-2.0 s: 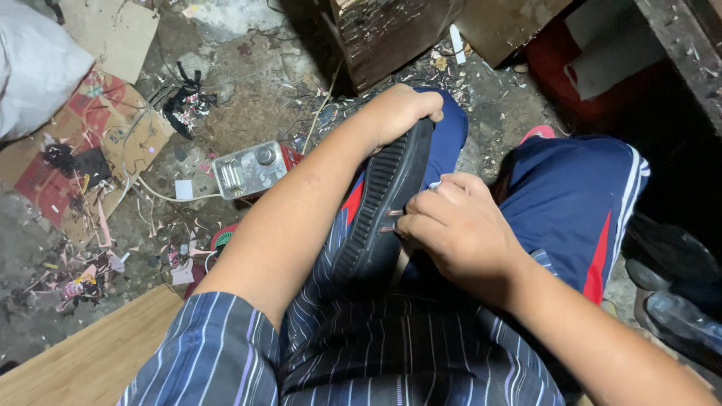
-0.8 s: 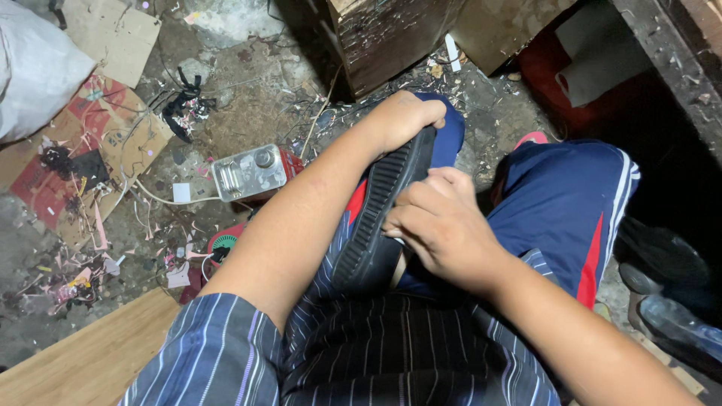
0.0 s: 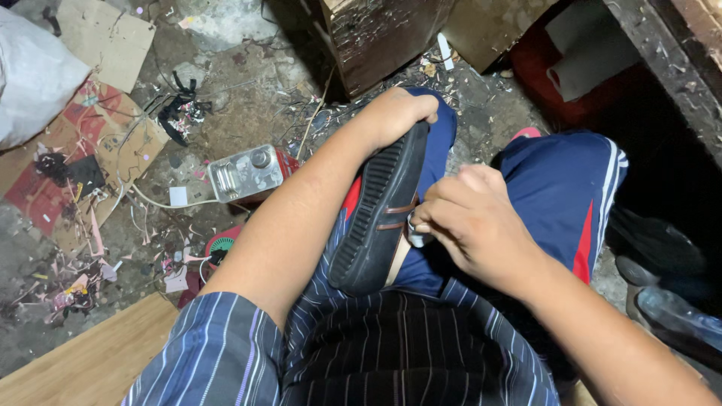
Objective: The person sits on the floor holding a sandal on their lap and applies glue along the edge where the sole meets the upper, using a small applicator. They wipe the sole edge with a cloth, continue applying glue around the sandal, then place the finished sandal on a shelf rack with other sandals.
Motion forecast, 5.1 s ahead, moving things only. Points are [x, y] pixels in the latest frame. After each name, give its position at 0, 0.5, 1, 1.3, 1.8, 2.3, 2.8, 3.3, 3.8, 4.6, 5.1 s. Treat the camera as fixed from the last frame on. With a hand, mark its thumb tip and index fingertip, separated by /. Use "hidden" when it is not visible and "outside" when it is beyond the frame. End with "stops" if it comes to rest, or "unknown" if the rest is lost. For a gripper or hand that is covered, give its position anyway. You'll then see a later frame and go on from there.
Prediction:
black sandal with brown strap on a wooden last: [379, 210] [377, 207] [392, 185] [422, 209] [416, 199] [417, 196] [418, 193] [423, 206] [411, 191] [423, 205] [418, 205]
small white cloth: [415, 232] [408, 229] [463, 212] [479, 207] [468, 204] [468, 202] [471, 197] [485, 198] [477, 179] [479, 175] [472, 194]
left hand: [433, 109]/[430, 124] [432, 109]/[430, 123] [376, 73]/[376, 92] [380, 117]/[386, 131] [383, 118]/[386, 138] [387, 114]/[385, 138] [388, 113]/[389, 134] [378, 117]/[384, 131] [373, 115]/[383, 130] [373, 114]/[385, 127] [366, 114]/[376, 126]
right hand: [423, 229]/[420, 225] [414, 226]/[407, 220] [491, 205]/[489, 197] [474, 230]/[473, 217] [451, 225]/[459, 216] [459, 223]/[467, 216] [452, 219]/[459, 213] [476, 190]/[480, 186] [449, 231]/[450, 222] [481, 186]/[480, 181] [470, 185]/[472, 182]

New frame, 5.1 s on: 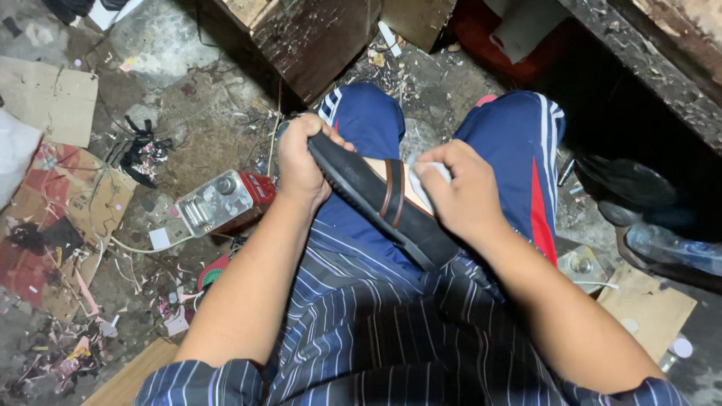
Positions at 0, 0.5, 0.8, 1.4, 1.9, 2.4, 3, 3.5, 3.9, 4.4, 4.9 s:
black sandal with brown strap on a wooden last: [381, 200] [368, 179] [375, 184] [386, 218] [397, 227] [392, 227] [392, 223] [392, 221] [392, 220] [389, 219] [396, 224]
small white cloth: [429, 178] [456, 204] [445, 161] [452, 225] [477, 201] [454, 215] [433, 199] [441, 192] [437, 201] [427, 210] [477, 228]
left hand: [309, 122]/[322, 132] [267, 129]/[284, 138] [271, 132]/[295, 139] [336, 157]/[338, 150] [311, 184]/[317, 181] [303, 143]/[314, 177] [316, 137]/[320, 170] [324, 136]/[326, 166] [325, 132]/[328, 163] [329, 129]/[331, 160] [322, 128]/[327, 159]
right hand: [424, 170]/[426, 166] [461, 161]/[456, 161] [457, 162]/[454, 163] [467, 215]/[465, 210] [488, 215]/[486, 199] [461, 231]/[456, 223] [439, 219]/[434, 214] [445, 230]/[446, 224] [456, 240]/[462, 233] [434, 219]/[442, 210] [508, 274]/[504, 256]

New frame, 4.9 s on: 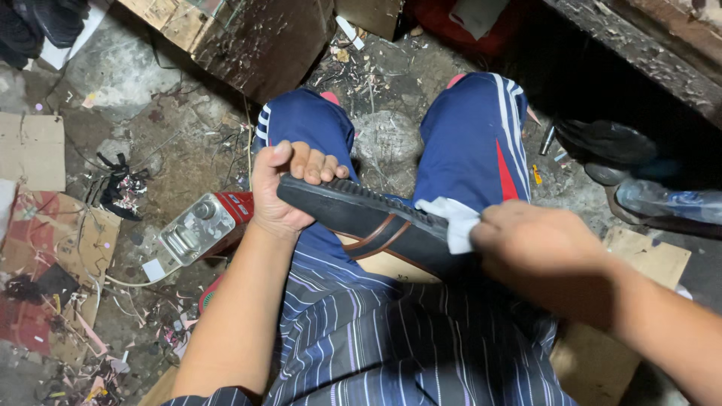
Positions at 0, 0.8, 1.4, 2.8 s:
black sandal with brown strap on a wooden last: [372, 229] [368, 228] [373, 228] [479, 260]
small white cloth: [453, 221] [446, 202] [515, 189] [528, 191]
left hand: [280, 144]/[290, 175] [288, 140]/[296, 171] [281, 137]/[290, 169] [477, 278]/[479, 207]
right hand: [490, 263]/[484, 246] [458, 261]/[435, 234] [549, 225]/[552, 208] [513, 221]/[505, 209]

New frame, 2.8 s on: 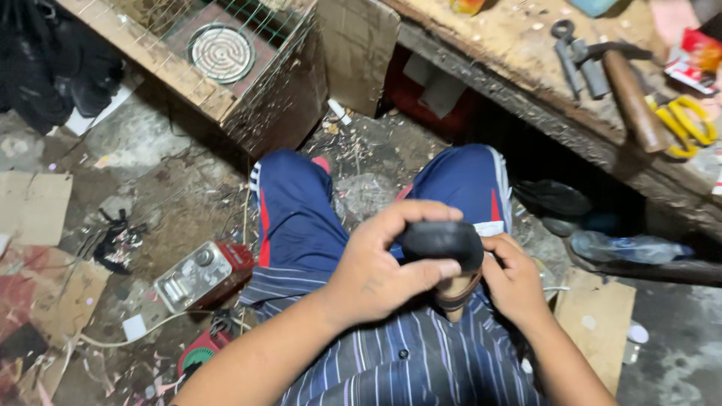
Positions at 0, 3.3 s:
black sandal with brown strap on a wooden last: [447, 257] outside
left hand: [446, 272]/[444, 219] [305, 138]/[297, 143]

